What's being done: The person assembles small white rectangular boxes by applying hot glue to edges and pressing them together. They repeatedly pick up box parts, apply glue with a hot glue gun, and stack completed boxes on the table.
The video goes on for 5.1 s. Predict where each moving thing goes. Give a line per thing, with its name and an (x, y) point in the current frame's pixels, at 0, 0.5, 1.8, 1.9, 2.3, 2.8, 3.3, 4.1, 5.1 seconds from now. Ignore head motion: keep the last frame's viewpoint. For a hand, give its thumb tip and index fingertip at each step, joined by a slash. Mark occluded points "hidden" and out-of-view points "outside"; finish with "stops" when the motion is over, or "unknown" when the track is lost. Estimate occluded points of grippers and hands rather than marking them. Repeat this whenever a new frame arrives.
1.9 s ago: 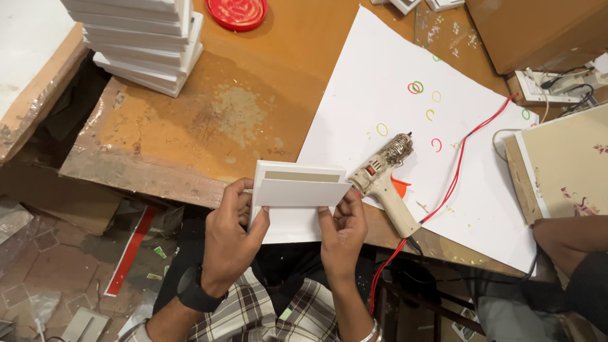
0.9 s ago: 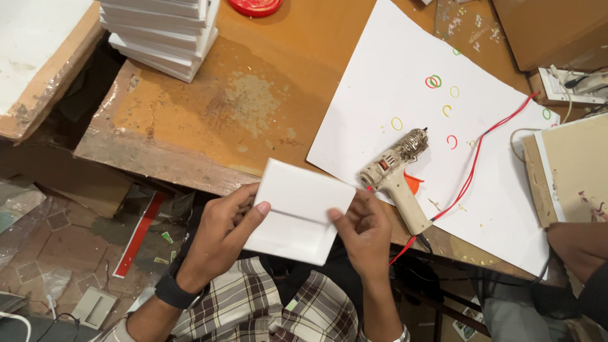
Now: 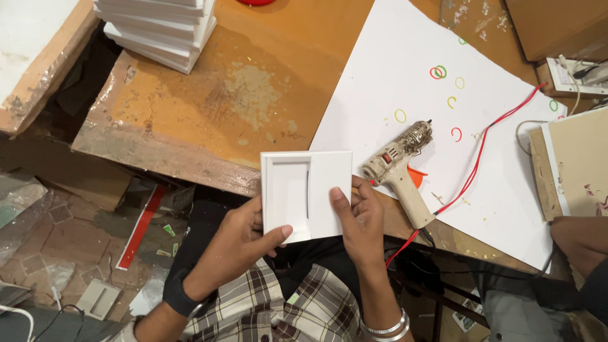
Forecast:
small white box with flap: (306, 196) (301, 215) (292, 257) (293, 254) (299, 249) (286, 226) (261, 156) (254, 125) (257, 127)
beige hot glue gun with red cord: (396, 163) (396, 163) (396, 163) (396, 163) (396, 163) (396, 163) (396, 163) (416, 174) (334, 205)
left hand: (289, 228)/(286, 198) (266, 198)/(269, 182) (286, 217)/(285, 202) (283, 223)/(286, 195) (269, 226)/(283, 207) (258, 190)/(256, 161) (292, 186)/(291, 173) (262, 167)/(260, 160) (262, 160)/(264, 162)
right hand: (335, 191)/(336, 179) (330, 210)/(333, 194) (304, 219)/(313, 205) (310, 214)/(314, 205) (325, 215)/(327, 197) (331, 219)/(334, 199) (297, 230)/(300, 216) (400, 187)/(407, 182) (327, 231)/(315, 219)

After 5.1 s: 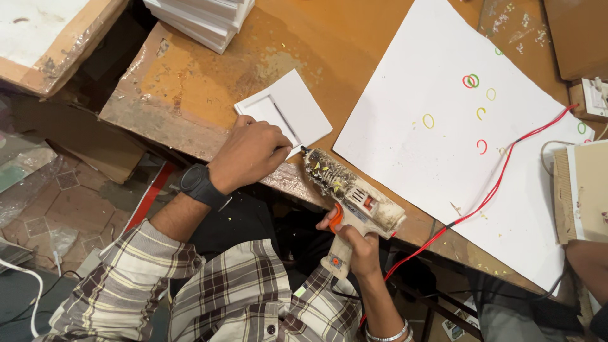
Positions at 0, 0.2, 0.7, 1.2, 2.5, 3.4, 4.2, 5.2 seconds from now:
small white box with flap: (283, 116) (282, 117) (282, 114) (268, 118) (269, 130) (252, 137) (257, 141) (267, 144)
beige hot glue gun with red cord: (355, 204) (354, 205) (343, 212) (458, 199) (340, 231) (428, 215) (358, 221) (456, 189)
left hand: (285, 151)/(285, 153) (285, 151)/(284, 153) (283, 150)/(284, 153) (283, 165)/(277, 154) (299, 154)/(292, 157) (289, 170)/(281, 163) (290, 161)/(289, 163) (266, 133)/(271, 106)
right hand: (342, 230)/(331, 216) (341, 230)/(329, 219) (333, 238)/(321, 220) (434, 222)/(431, 197) (329, 257)/(319, 247) (410, 240)/(403, 213) (345, 246)/(332, 234) (437, 210)/(450, 190)

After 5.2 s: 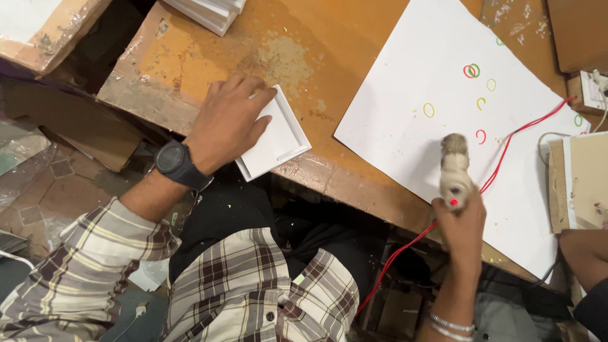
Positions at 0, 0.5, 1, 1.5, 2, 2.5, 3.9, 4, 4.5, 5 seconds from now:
small white box with flap: (267, 134) (255, 128) (250, 132) (252, 132) stops
beige hot glue gun with red cord: (455, 182) (434, 165) stops
left hand: (266, 123)/(272, 95) (278, 177)/(275, 143) (267, 171)/(268, 163) (268, 171)/(268, 167) (266, 170)/(269, 165) stops
right hand: (436, 203)/(448, 184) (314, 178)/(312, 155) (290, 165)/(286, 154) (289, 166)/(286, 155) (288, 170)/(282, 155) (282, 178)/(277, 161) (287, 172)/(283, 154) (290, 173)/(285, 157) (294, 175)/(304, 168) (297, 166)/(296, 153)

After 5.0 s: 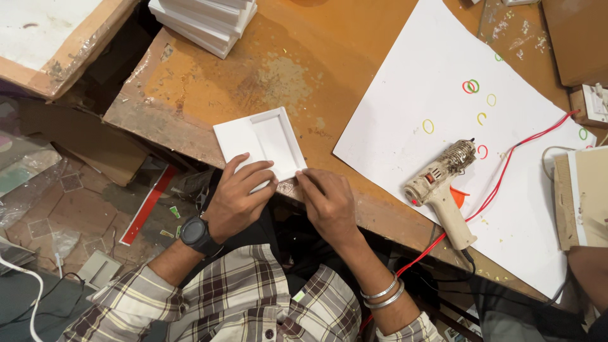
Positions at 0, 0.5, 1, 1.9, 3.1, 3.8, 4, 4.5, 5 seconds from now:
small white box with flap: (260, 149) (260, 150) (261, 151) (247, 140) (246, 129) stops
left hand: (267, 192)/(273, 187) (272, 188)/(272, 183) (274, 188)/(270, 171) (244, 188)/(267, 175) (245, 176)/(251, 164) (237, 178)/(240, 161) (229, 186)/(225, 163) (234, 177)/(237, 169) (236, 176)/(238, 170)
right hand: (301, 186)/(300, 173) (282, 189)/(285, 178) (294, 179)/(298, 173) (328, 184)/(334, 185) (267, 167)/(267, 156) (282, 162)/(281, 151) (296, 150)/(300, 149) (254, 181)/(248, 165) (290, 170)/(284, 150)

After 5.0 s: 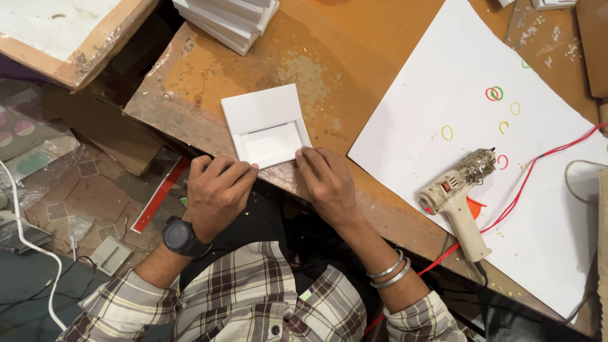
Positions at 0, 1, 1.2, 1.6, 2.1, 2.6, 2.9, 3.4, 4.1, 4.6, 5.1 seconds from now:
small white box with flap: (266, 127) (286, 130) (287, 128) (288, 129) (287, 127) (285, 130) (289, 148) (302, 149) (313, 150) (326, 156) (332, 165)
left hand: (252, 174)/(255, 168) (253, 165)/(245, 169) (261, 178)/(256, 168) (269, 177)/(273, 165) (262, 187)/(263, 160) (240, 157)/(229, 168) (246, 154)/(241, 149) (274, 145)/(262, 135) (274, 151)/(277, 143) (247, 165)/(259, 173) (283, 188)/(282, 206)
right hand: (306, 171)/(302, 151) (287, 176)/(287, 162) (283, 175)/(284, 162) (286, 176)/(286, 161) (319, 168)/(314, 153) (302, 181)/(289, 161) (311, 198)/(304, 185) (326, 167)/(336, 161) (340, 197)/(339, 177) (352, 201)/(351, 180) (358, 213)/(348, 197)

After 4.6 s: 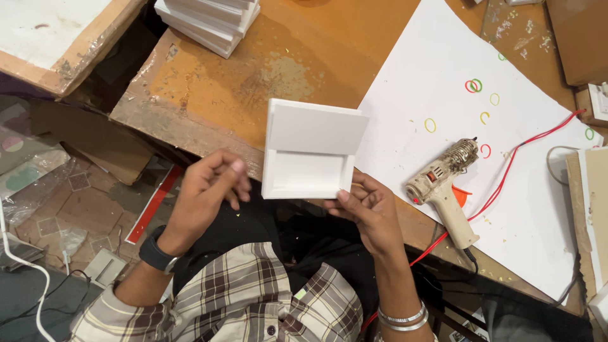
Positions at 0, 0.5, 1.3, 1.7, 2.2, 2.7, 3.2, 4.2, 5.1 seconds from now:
small white box with flap: (312, 150) (317, 158) (313, 201) (333, 164) (297, 150) stops
beige hot glue gun with red cord: (440, 182) (440, 182) (440, 182) (440, 182) (440, 182) (455, 192) (345, 218) (376, 230) (374, 221)
left hand: (233, 162)/(246, 171) (269, 182)/(270, 201) (266, 177)/(280, 195) (277, 178)/(272, 162) (305, 179)/(297, 150) (306, 152)/(290, 161) (304, 149)/(282, 165) (304, 151)/(281, 169) (306, 162)/(291, 168)
right hand: (339, 193)/(338, 173) (346, 204)/(336, 190) (356, 209)/(348, 190) (363, 193)/(363, 178) (408, 199)/(443, 178) (459, 216)/(441, 187) (336, 248)/(326, 235) (368, 260)/(359, 251) (366, 249)/(359, 236)

